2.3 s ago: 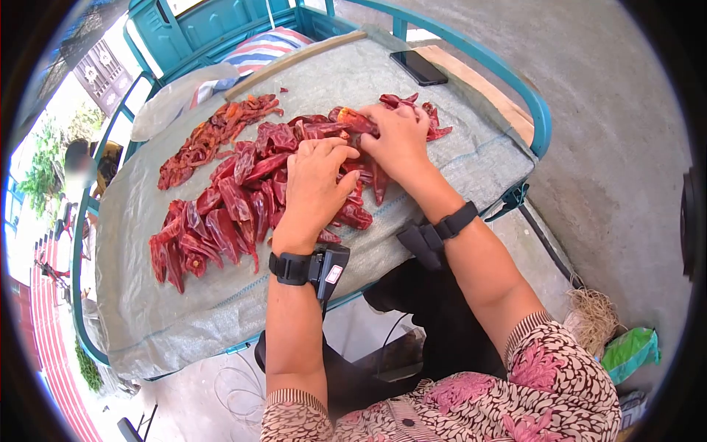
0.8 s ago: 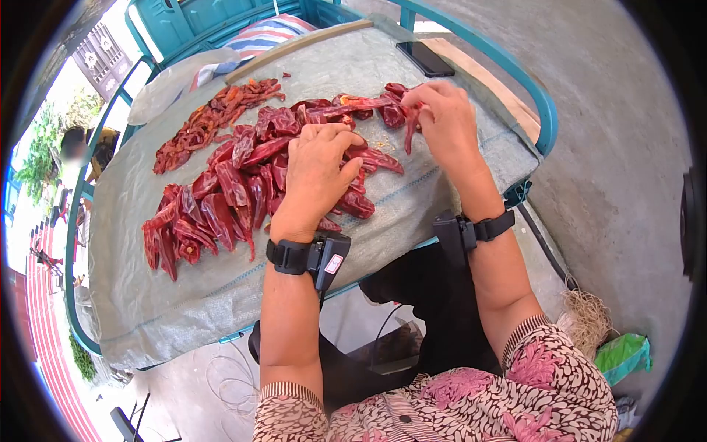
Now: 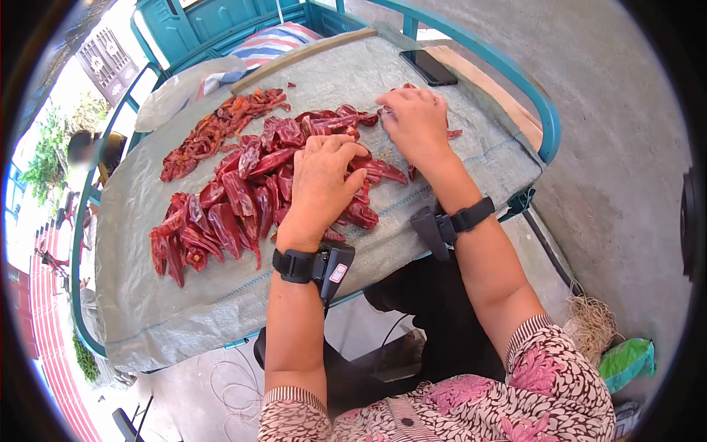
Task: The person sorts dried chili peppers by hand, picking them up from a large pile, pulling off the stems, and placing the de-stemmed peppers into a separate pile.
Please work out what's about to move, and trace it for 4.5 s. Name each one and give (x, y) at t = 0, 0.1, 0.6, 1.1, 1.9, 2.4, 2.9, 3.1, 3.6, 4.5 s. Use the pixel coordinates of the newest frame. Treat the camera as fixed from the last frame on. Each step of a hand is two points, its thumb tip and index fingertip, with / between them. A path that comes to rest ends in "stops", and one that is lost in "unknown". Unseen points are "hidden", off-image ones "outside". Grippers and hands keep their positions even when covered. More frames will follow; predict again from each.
left hand: (360, 173)/(362, 155) (360, 174)/(362, 155) (323, 150)/(321, 136) (242, 171)/(222, 153) (241, 169)/(232, 166) (239, 169)/(233, 169) stops
right hand: (385, 115)/(381, 100) (379, 123)/(368, 103) (365, 117)/(351, 114) (390, 91)/(383, 77) (371, 97)/(371, 86) (369, 104)/(371, 89) (340, 127)/(321, 111) (337, 112)/(327, 111) (354, 90)/(356, 90) (367, 113)/(347, 106)

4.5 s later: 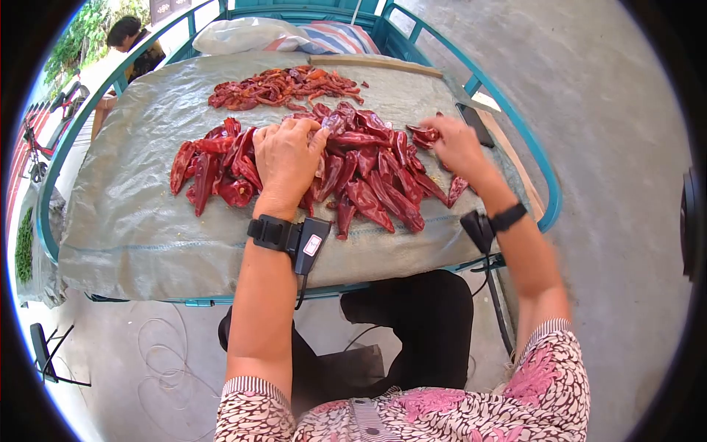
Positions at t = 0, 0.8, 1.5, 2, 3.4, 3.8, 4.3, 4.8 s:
pointed dried red chili: (430, 186) (430, 186) (430, 186) (430, 186) (430, 186) (433, 178) (459, 149) hidden
smooth oblong dried red chili: (401, 147) (401, 147) (413, 151) (467, 139) hidden hidden hidden hidden
right hand: (435, 141)/(422, 127) (409, 165)/(414, 139) (421, 160)/(420, 147) (467, 146)/(470, 137) (443, 178)/(442, 160) (434, 185)/(429, 167) (461, 160)/(465, 147) (456, 139)/(458, 134)

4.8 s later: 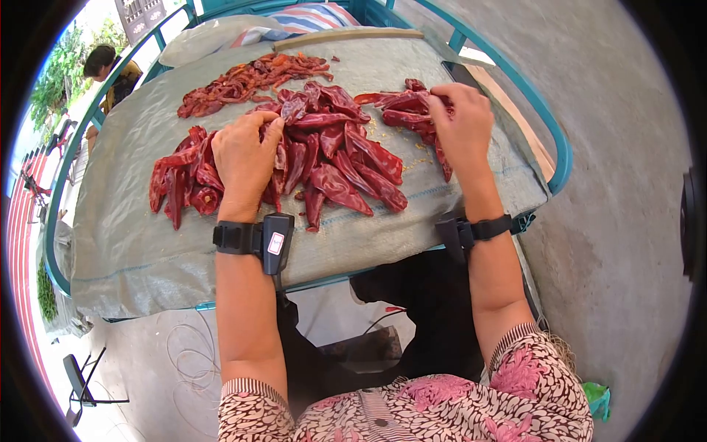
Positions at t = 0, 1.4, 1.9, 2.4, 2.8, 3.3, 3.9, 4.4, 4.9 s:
long blunt dried red chili: (383, 189) (383, 189) (383, 189) (383, 189) (388, 191) (391, 117) hidden hidden hidden
wide dark red dried chili: (378, 157) (378, 157) (390, 158) (398, 162) (404, 164) stops
curved dried red chili: hidden hidden hidden hidden hidden hidden (384, 122) (384, 101) hidden
left hand: (279, 122)/(272, 119) (326, 133)/(326, 111) (352, 155)/(360, 135) (382, 151)/(384, 119) (369, 191)/(380, 174) (378, 137)/(377, 117) (369, 139)/(362, 133) (340, 121)/(338, 98) (341, 136)/(336, 111)
right hand: (431, 99)/(434, 93) (418, 120)/(425, 95) (383, 149)/(380, 122) (381, 120)/(376, 106) (434, 109)/(430, 102) (413, 112)/(410, 98) (416, 114)/(417, 94) (403, 106)/(403, 91) (353, 113)/(361, 101)

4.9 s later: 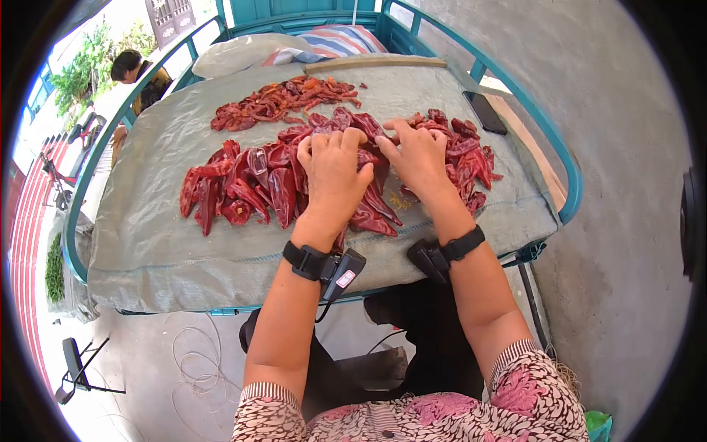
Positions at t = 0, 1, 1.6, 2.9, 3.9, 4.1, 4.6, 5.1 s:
broad tapered dried red chili: (370, 220) (370, 220) (370, 220) (370, 220) (366, 189) (388, 195) (394, 192) (393, 199)
plump glossy dried red chili: hidden (328, 132) (355, 151) (391, 141) hidden hidden hidden hidden
tapered maroon dried chili: hidden hidden hidden (387, 199) (412, 187) (439, 165) (445, 156) hidden
left hand: (368, 163)/(364, 140) (315, 128)/(304, 121) (366, 155)/(349, 134) (369, 149)/(371, 133) (345, 204)/(360, 168) (367, 193)/(382, 156) (341, 222)/(335, 199) (361, 195)/(354, 177)
right hand: (379, 142)/(387, 130) (392, 132)/(400, 117) (405, 126)/(409, 103) (391, 151)/(399, 123) (401, 179)/(399, 153) (430, 148)/(436, 131) (394, 199)/(385, 173) (379, 162)/(391, 131)

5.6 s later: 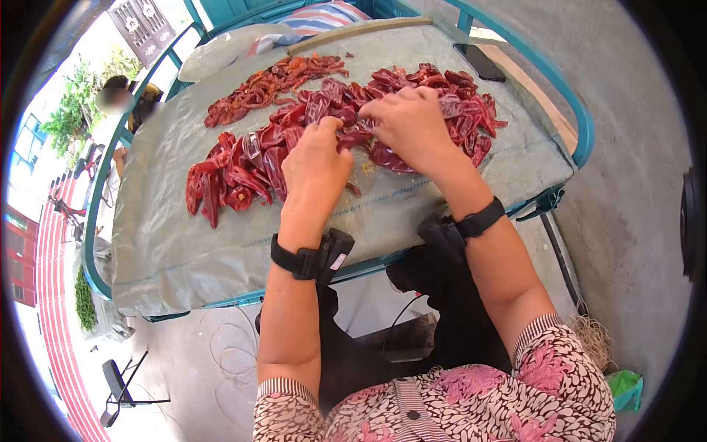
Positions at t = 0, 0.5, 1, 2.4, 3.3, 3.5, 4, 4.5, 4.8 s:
left hand: (341, 152)/(334, 126) (356, 140)/(332, 124) (213, 154)/(198, 164) (207, 152)/(207, 156) (211, 153)/(208, 158) (210, 152)/(207, 156) (212, 151)/(210, 154) stops
right hand: (379, 127)/(365, 115) (377, 103)/(381, 98) (352, 119)/(358, 93) (405, 102)/(399, 81) (384, 145)/(383, 114) (368, 186)/(373, 138) (379, 170)/(390, 131) (380, 165)/(384, 140) (380, 169)/(384, 144)

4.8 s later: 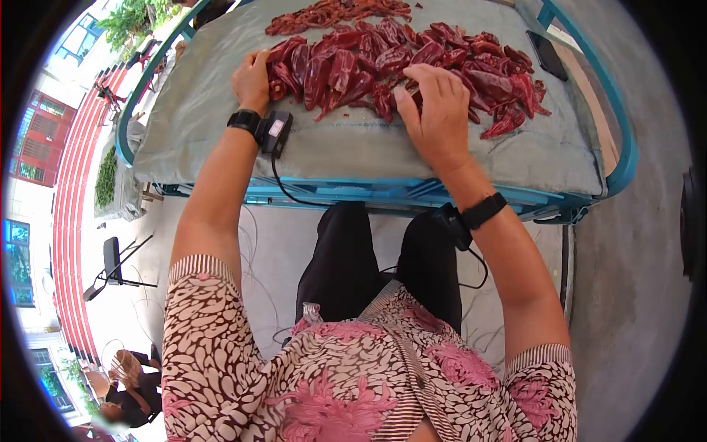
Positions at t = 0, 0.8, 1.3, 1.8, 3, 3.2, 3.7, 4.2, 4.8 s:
slender maroon dried chili: hidden (391, 26) (391, 26) (391, 26) (388, 44) (379, 35) (375, 31) (385, 20) (408, 21)
left hand: (265, 50)/(262, 52) (263, 59)/(263, 58) (264, 59)/(262, 57) (265, 58)/(264, 57) (370, 52)/(389, 34) (364, 28)/(383, 21) (359, 36)/(373, 26) (375, 30)/(399, 22) (390, 25)/(412, 22)
right hand: (399, 95)/(408, 73) (383, 122)/(383, 92) (397, 63)/(381, 41) (408, 61)/(396, 49) (424, 40)/(415, 22) (392, 31)/(393, 2) (405, 6)/outside (412, 19)/(409, 17) (435, 24)/(448, 18)

